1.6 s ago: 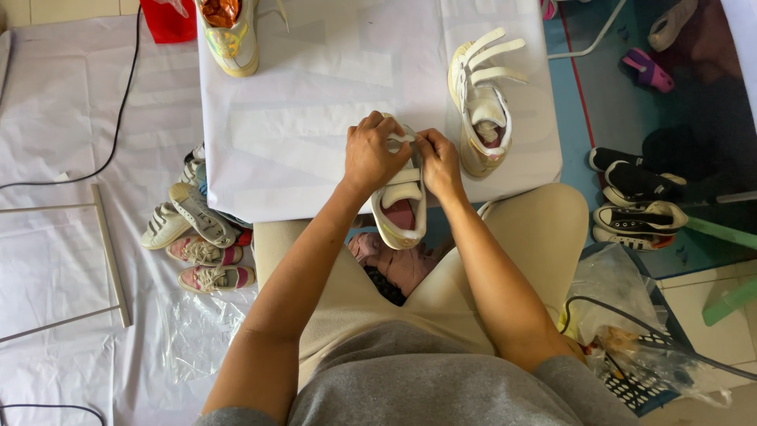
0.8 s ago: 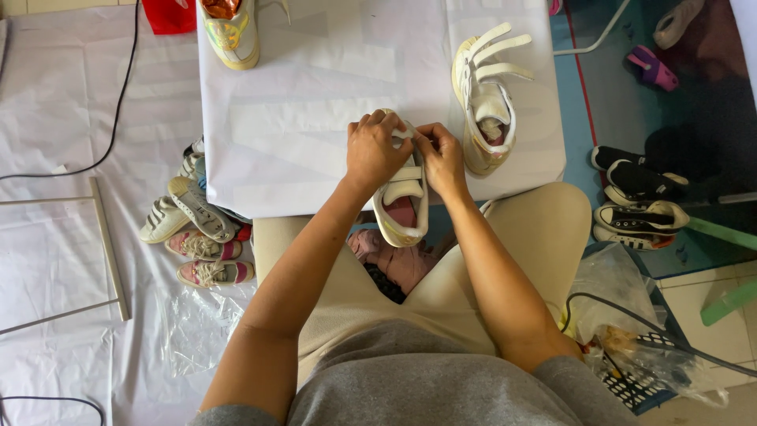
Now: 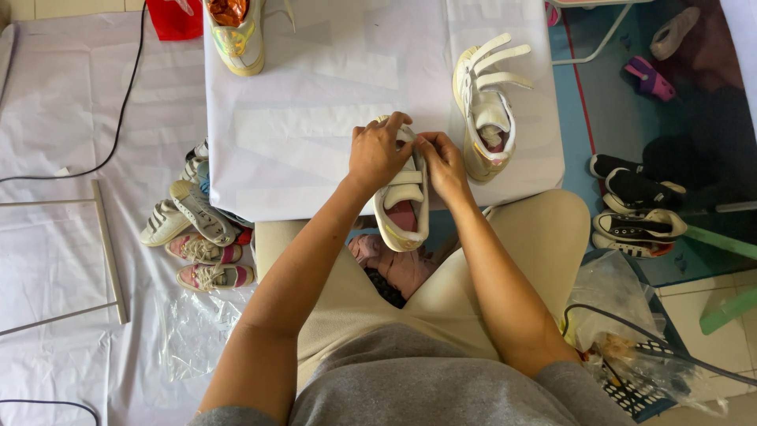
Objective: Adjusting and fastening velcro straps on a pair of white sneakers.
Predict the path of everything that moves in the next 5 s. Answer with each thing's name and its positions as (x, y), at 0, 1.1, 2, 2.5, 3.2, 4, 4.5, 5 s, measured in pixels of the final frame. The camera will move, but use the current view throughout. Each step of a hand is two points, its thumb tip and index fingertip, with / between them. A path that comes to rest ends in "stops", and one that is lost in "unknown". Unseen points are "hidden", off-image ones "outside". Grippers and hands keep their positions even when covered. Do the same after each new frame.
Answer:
white velcro sneaker: (402, 189) (401, 196) (401, 194) (401, 194) (401, 193) (401, 194) (402, 197) (425, 203)
left hand: (410, 145)/(406, 126) (422, 156)/(420, 146) (423, 153)/(419, 143) (419, 153)/(420, 141) (418, 155)/(421, 140) (420, 154)/(422, 143) (416, 159)/(419, 139) (419, 172)/(421, 145)
right hand: (420, 138)/(416, 137) (429, 137)/(424, 143) (432, 144)/(425, 155) (429, 146)/(426, 156) (442, 142)/(440, 150) (426, 143)/(427, 156) (439, 137)/(436, 148) (456, 132)/(451, 146)

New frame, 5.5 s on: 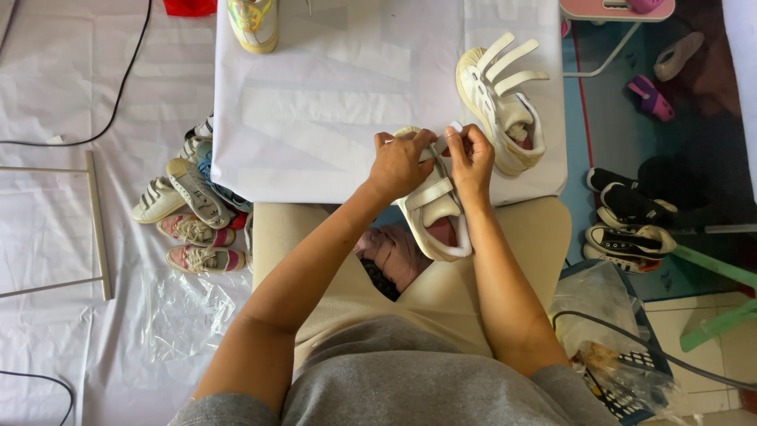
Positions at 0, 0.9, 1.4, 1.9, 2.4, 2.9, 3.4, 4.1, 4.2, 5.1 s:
right hand: (451, 131)/(451, 145) (428, 149)/(438, 139) (435, 158)/(436, 142) (439, 152)/(433, 137) (440, 152)/(438, 137) (441, 153)/(436, 144) (441, 152)/(436, 142) (440, 149)/(437, 140) (439, 149)/(434, 140) (434, 142)/(435, 140)

